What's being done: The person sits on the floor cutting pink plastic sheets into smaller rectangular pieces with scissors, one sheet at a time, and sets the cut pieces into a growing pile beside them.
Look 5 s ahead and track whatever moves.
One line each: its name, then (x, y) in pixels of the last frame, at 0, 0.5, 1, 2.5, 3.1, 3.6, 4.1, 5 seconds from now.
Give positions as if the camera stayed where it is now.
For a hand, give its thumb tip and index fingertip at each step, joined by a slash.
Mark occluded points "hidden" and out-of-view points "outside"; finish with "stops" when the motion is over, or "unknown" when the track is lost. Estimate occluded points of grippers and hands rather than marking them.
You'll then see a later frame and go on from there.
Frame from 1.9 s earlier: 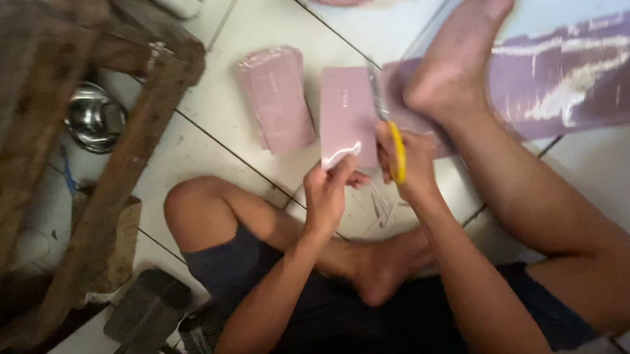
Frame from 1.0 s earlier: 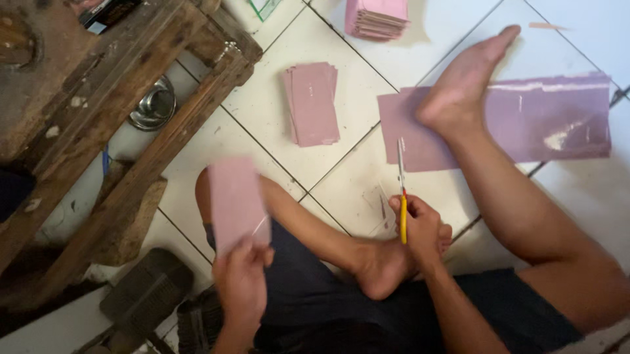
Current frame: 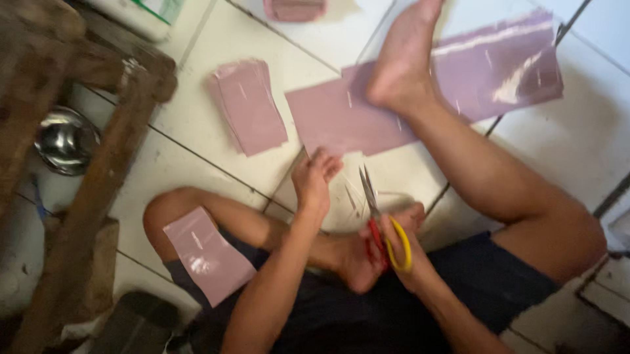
scissors with yellow and red handles: (377, 218) (356, 190) (351, 178) (377, 176) (373, 214) (359, 190) (362, 185) (346, 123)
glossy pink plastic sheet: (394, 103) (383, 107) (382, 109) (418, 93) (377, 108) (368, 116) (366, 118) (386, 112)
left hand: (323, 151)/(326, 149) (321, 156)/(324, 155) (320, 157)/(324, 158) (299, 153)/(311, 150) (329, 147)/(332, 147) (325, 153)/(327, 153) (322, 154)/(324, 153) (324, 156)/(329, 155)
right hand: (385, 215)/(364, 235) (349, 192)/(347, 206) (345, 180)/(348, 203) (371, 179)/(363, 193) (383, 215)/(358, 235) (354, 191)/(347, 206) (355, 187)/(354, 204) (341, 122)/(345, 151)

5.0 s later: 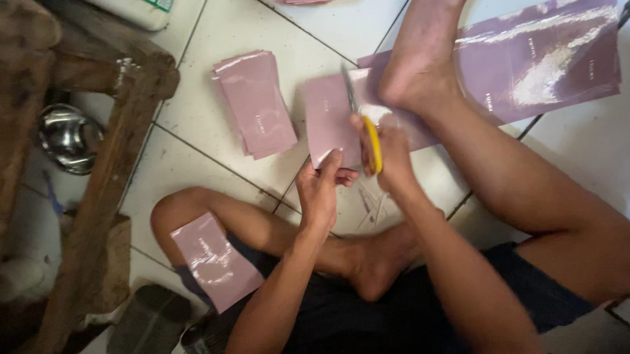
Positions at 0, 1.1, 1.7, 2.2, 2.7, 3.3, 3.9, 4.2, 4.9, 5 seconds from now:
scissors with yellow and red handles: (362, 118) (391, 220) (375, 188) (371, 179) (368, 165) (370, 126) (389, 166) (407, 189) (416, 177) (418, 175)
glossy pink plastic sheet: (408, 106) (373, 107) (368, 111) (366, 112) (366, 112) (387, 115) (387, 115) (387, 115) (347, 146) (346, 166)
small pink plastic rectangle: (331, 120) (258, 103) (258, 103) (258, 103) (258, 103) (258, 103) hidden hidden hidden hidden
small pink plastic rectangle: hidden hidden hidden hidden hidden (340, 113) (257, 84) (254, 97) stops
left hand: (337, 154)/(343, 152) (347, 148)/(351, 145) (343, 150)/(348, 148) (343, 151)/(348, 151) (344, 152)/(351, 157) (342, 152)/(348, 152) (264, 137)/(268, 134) (279, 145)/(292, 142) (327, 151)/(327, 139) (323, 179)/(320, 158)
right hand: (356, 118)/(360, 149) (396, 222)/(375, 238) (369, 192)/(365, 208) (363, 182)/(364, 207) (361, 166)/(359, 192) (366, 124)/(359, 148) (382, 172)/(372, 182) (396, 199)/(396, 202) (409, 187)/(398, 195) (412, 182)/(397, 192)

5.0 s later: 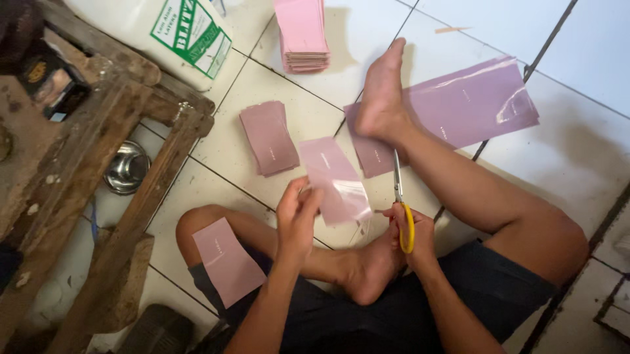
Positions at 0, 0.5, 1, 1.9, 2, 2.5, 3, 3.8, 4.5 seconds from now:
scissors with yellow and red handles: (400, 201) (399, 198) (392, 250) (395, 256) (393, 260) (391, 245) (389, 239) (389, 234) (399, 235)
small pink plastic rectangle: (227, 262) (227, 262) (227, 262) (227, 262) (227, 262) (227, 262) (227, 262) (231, 261) (239, 257)
glossy pink plastic sheet: (336, 181) (346, 204) (341, 221) (357, 247) (357, 251) (310, 199) (274, 137) stops
left hand: (319, 194)/(317, 180) (328, 207)/(324, 182) (322, 223)/(318, 196) (342, 246)/(347, 232) (344, 249)/(350, 237) (300, 193)/(301, 183) (261, 135)/(246, 123) (221, 265)/(203, 261) (376, 230)/(376, 205)
right hand: (395, 206)/(385, 217) (396, 206)/(391, 222) (380, 265)/(377, 246) (390, 267)/(391, 285) (390, 268)/(391, 287) (392, 246)/(378, 260) (389, 240)/(379, 258) (390, 235)/(378, 250) (401, 239)/(380, 247)

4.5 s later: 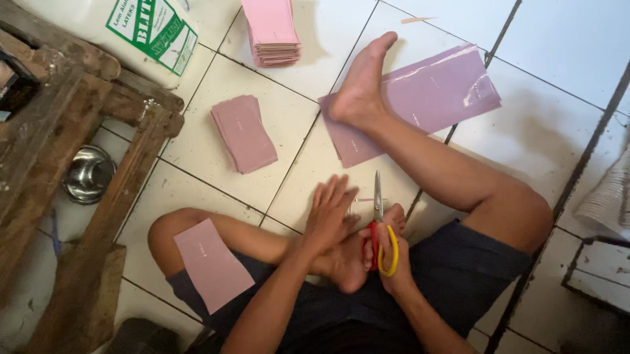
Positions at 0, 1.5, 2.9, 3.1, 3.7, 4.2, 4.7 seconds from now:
scissors with yellow and red handles: (380, 222) (392, 223) (364, 121) (422, 103) (424, 81) outside outside
long glossy pink plastic sheet: (412, 102) (412, 102) (414, 103) (425, 107) (435, 94) outside (497, 69)
left hand: (357, 220)/(355, 195) (342, 143)/(343, 139) (342, 149)/(341, 143) (336, 150)/(335, 143) (339, 146)/(338, 137) (400, 149)/(394, 126) (440, 137)/(431, 107)
right hand: (382, 226)/(363, 236) (382, 234)/(378, 239) (361, 136)/(367, 132) (413, 109)/(417, 104) (422, 96)/(427, 88) outside outside

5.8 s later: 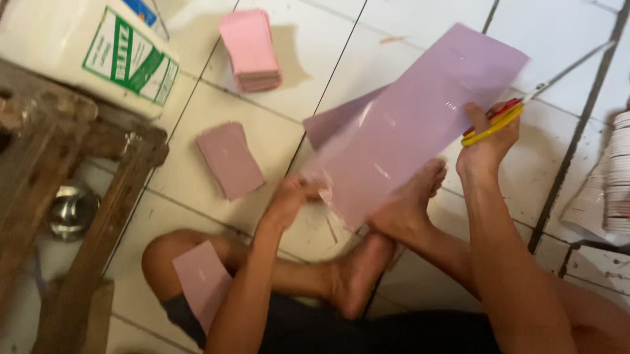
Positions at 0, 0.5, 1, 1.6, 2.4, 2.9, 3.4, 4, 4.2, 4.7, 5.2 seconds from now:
scissors with yellow and red handles: (520, 103) (457, 155) (380, 263) (356, 243) (343, 224) (334, 206) (314, 171) (348, 216) (316, 247) (361, 246) (367, 256)
long glossy pink plastic sheet: (413, 128) (380, 132) (361, 132) (357, 147) (356, 146) (356, 147) (368, 138) (368, 138) (368, 138) (368, 138) (340, 153)
small pink plastic rectangle: hidden hidden hidden hidden hidden hidden (292, 171) (312, 233) (264, 274) (203, 293) (203, 293)
left hand: (324, 190)/(327, 184) (310, 171)/(310, 164) (307, 187)/(310, 186) (306, 197)/(311, 200) (305, 201)/(310, 205) (306, 203)/(315, 206) (304, 201)/(310, 201) (286, 250)/(292, 235) (253, 288)/(250, 273) (291, 222)/(296, 212) (299, 195)/(303, 192)
right hand: (467, 106)/(495, 109) (443, 160)/(443, 166) (378, 271)/(366, 281) (362, 242)/(348, 265) (336, 227)/(340, 244) (330, 211)/(337, 228) (312, 173)/(322, 198) (335, 240)/(341, 245) (311, 267)/(309, 263) (352, 262)/(361, 272) (360, 269)/(362, 283)

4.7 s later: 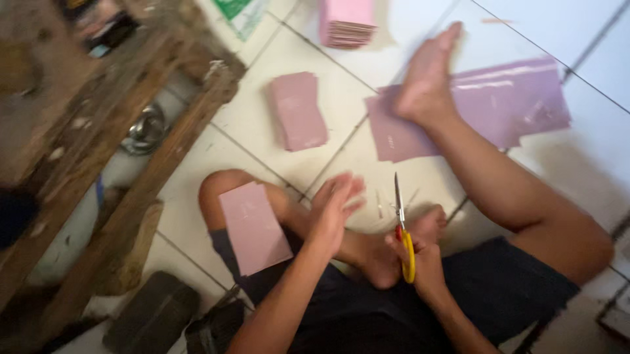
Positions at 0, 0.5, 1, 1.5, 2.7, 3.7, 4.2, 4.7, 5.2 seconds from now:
scissors with yellow and red handles: (403, 228) (407, 239) (389, 208) (382, 205) (391, 140) (413, 225) (393, 215) (387, 204) (384, 190)
long glossy pink plastic sheet: (448, 118) (409, 129) (408, 132) (407, 133) (437, 124) (424, 124) (392, 131) stops
small pink plastic rectangle: hidden hidden hidden hidden (359, 133) (303, 113) stops
left hand: (345, 185)/(350, 178) (352, 163)/(355, 162) (359, 168)/(361, 169) (357, 170)/(359, 172) (358, 158)/(361, 156) (374, 155)/(375, 158) (357, 165)/(360, 168) (355, 169)/(358, 174) (356, 171)/(358, 174)
right hand: (391, 241)/(396, 253) (398, 249)/(397, 263) (392, 210)/(374, 224) (376, 207)/(371, 222) (385, 140)/(379, 164) (406, 228)/(404, 252) (398, 215)/(377, 233) (381, 207)/(382, 225) (381, 194)/(381, 209)

